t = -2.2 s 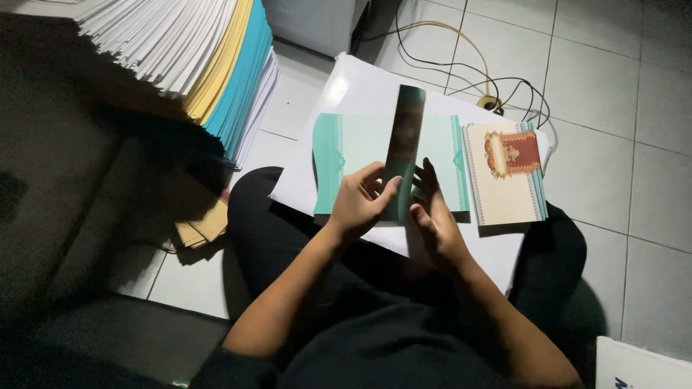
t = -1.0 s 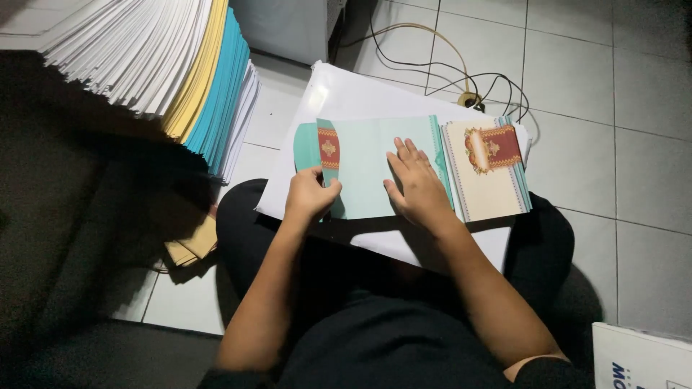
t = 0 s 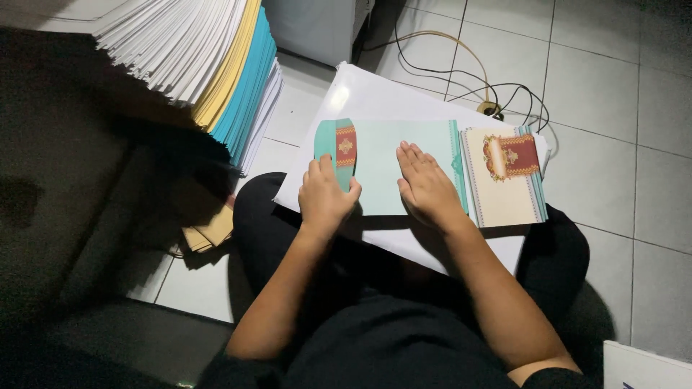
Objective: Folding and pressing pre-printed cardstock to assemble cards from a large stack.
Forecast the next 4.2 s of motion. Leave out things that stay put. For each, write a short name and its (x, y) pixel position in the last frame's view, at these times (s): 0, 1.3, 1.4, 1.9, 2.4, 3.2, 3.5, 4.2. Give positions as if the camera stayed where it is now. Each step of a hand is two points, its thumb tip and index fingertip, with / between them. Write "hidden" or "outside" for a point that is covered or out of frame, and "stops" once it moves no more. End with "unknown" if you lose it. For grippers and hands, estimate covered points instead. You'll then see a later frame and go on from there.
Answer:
left hand: (352, 183)/(329, 159) (383, 161)/(363, 130) (383, 160)/(362, 129) (382, 160)/(363, 129) (382, 160)/(363, 130) (382, 159)/(363, 129) (378, 156)/(358, 128) (392, 154)/(393, 121)
right hand: (399, 181)/(398, 150) (393, 155)/(405, 128) (404, 156)/(426, 129) (387, 149)/(389, 118) (391, 184)/(393, 151) (387, 173)/(389, 140) (393, 151)/(414, 124) (403, 221)/(399, 180)

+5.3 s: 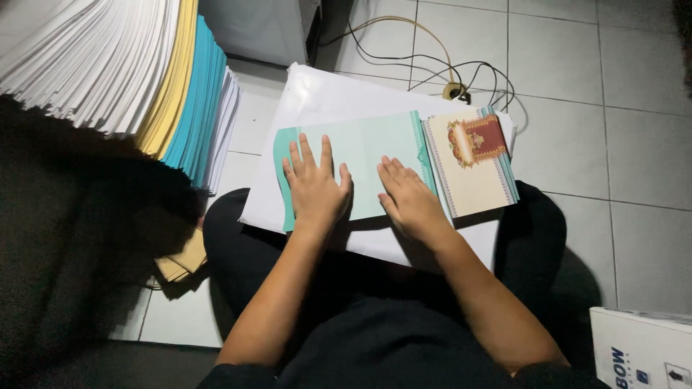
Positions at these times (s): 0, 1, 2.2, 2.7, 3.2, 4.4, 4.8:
teal and cream folded card: (470, 161) (470, 161) (367, 160) (369, 163) (363, 165) (364, 165) (357, 167)
left hand: (344, 167)/(325, 139) (340, 168)/(322, 139) (343, 180)/(362, 195) (311, 175)/(312, 183) (310, 178)/(305, 180) (311, 182)/(295, 165) (299, 179)/(294, 158)
right hand: (379, 197)/(379, 166) (463, 223)/(459, 181) (385, 200)/(412, 162) (428, 191)/(443, 150) (368, 190)/(368, 155) (368, 185)/(360, 154) (372, 184)/(360, 154)

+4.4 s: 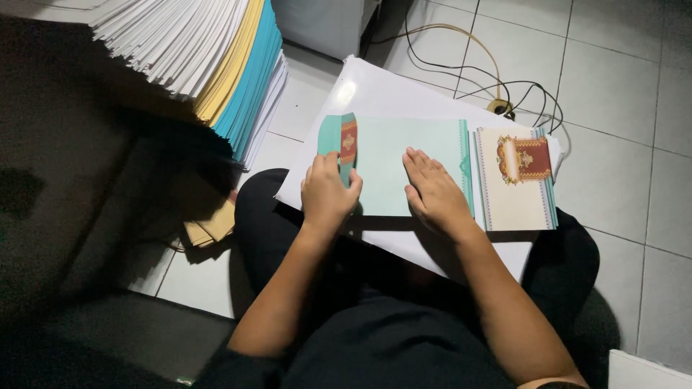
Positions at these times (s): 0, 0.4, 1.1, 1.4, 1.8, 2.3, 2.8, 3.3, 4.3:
left hand: (351, 174)/(338, 155) (338, 169)/(338, 149) (400, 174)/(376, 137) (398, 172)/(376, 135) (391, 155)/(363, 124) (387, 154)/(357, 123) stops
right hand: (406, 188)/(403, 156) (409, 188)/(402, 156) (410, 164)/(403, 133) (406, 182)/(402, 151) (403, 163)/(402, 134) (396, 154)/(394, 125) (412, 189)/(434, 161) (404, 150)/(424, 122) (411, 200)/(419, 169)

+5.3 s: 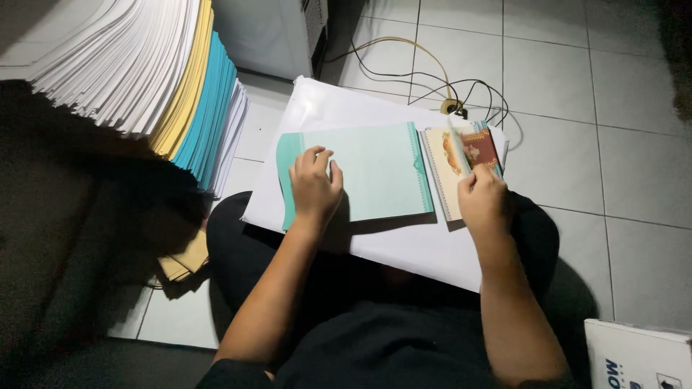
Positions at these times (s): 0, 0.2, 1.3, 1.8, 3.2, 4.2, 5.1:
teal and cream folded card: (461, 153) (454, 146) (365, 174) (363, 172) (352, 174) stops
left hand: (333, 165)/(333, 155) (359, 171)/(363, 164) (318, 171)/(320, 177) (310, 170)/(315, 176) (286, 183)/(272, 157) (305, 159)/(293, 135) (337, 169)/(316, 142)
right hand: (472, 179)/(474, 186) (494, 160)/(489, 170) (428, 181)/(434, 153) (420, 178)/(427, 160) (350, 187)/(353, 154) (341, 228)/(335, 167) (353, 198)/(358, 164)

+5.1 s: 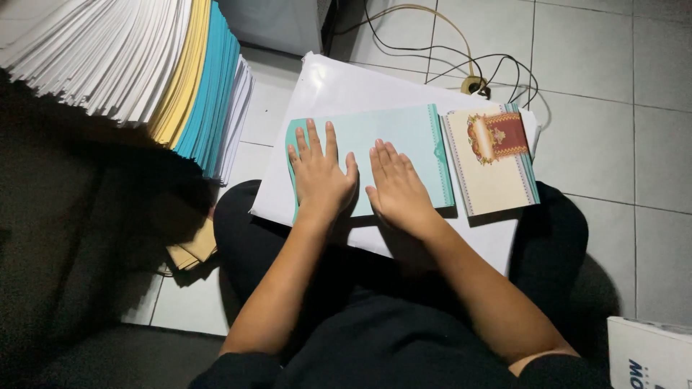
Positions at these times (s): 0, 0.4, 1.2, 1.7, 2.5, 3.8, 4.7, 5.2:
left hand: (352, 156)/(329, 126) (350, 155)/(323, 126) (353, 152)/(319, 125) (382, 160)/(357, 127) (386, 138)/(379, 110) (363, 138)/(355, 113) (362, 134)/(343, 111) (348, 189)/(338, 159)
right hand: (367, 187)/(373, 150) (375, 134)/(405, 107) (383, 160)/(396, 129) (390, 176)/(397, 143) (391, 176)/(396, 144) (382, 170)/(379, 140) (380, 185)/(380, 151) (380, 183)/(380, 150)

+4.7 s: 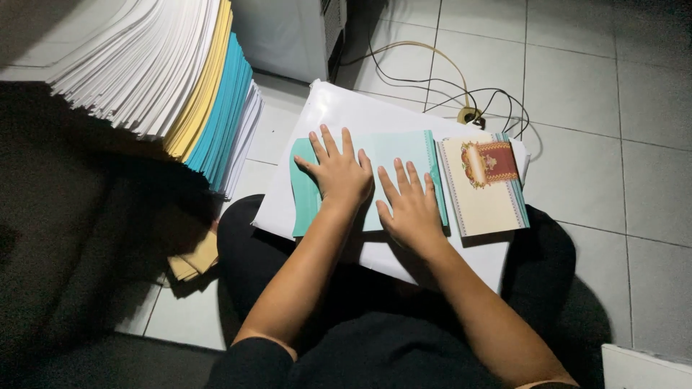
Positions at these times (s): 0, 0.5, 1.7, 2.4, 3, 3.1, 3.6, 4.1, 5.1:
teal and cream folded card: (484, 185) (484, 185) (484, 185) (479, 183) (496, 157) (447, 158) (366, 182) (382, 189) (374, 183)
left hand: (362, 153)/(345, 131) (347, 206)/(339, 176) (339, 198)/(338, 185) (336, 196)/(334, 184) (349, 200)/(345, 178) (366, 199)/(364, 178) (324, 185)/(350, 189) (360, 201)/(365, 202) (317, 192)/(317, 196)
right hand: (378, 203)/(379, 170) (378, 201)/(379, 169) (449, 212)/(465, 196) (454, 207)/(466, 219) (506, 188)/(514, 205) (477, 193)/(482, 222) (391, 196)/(402, 215) (374, 235)/(395, 202) (366, 212)/(376, 176)

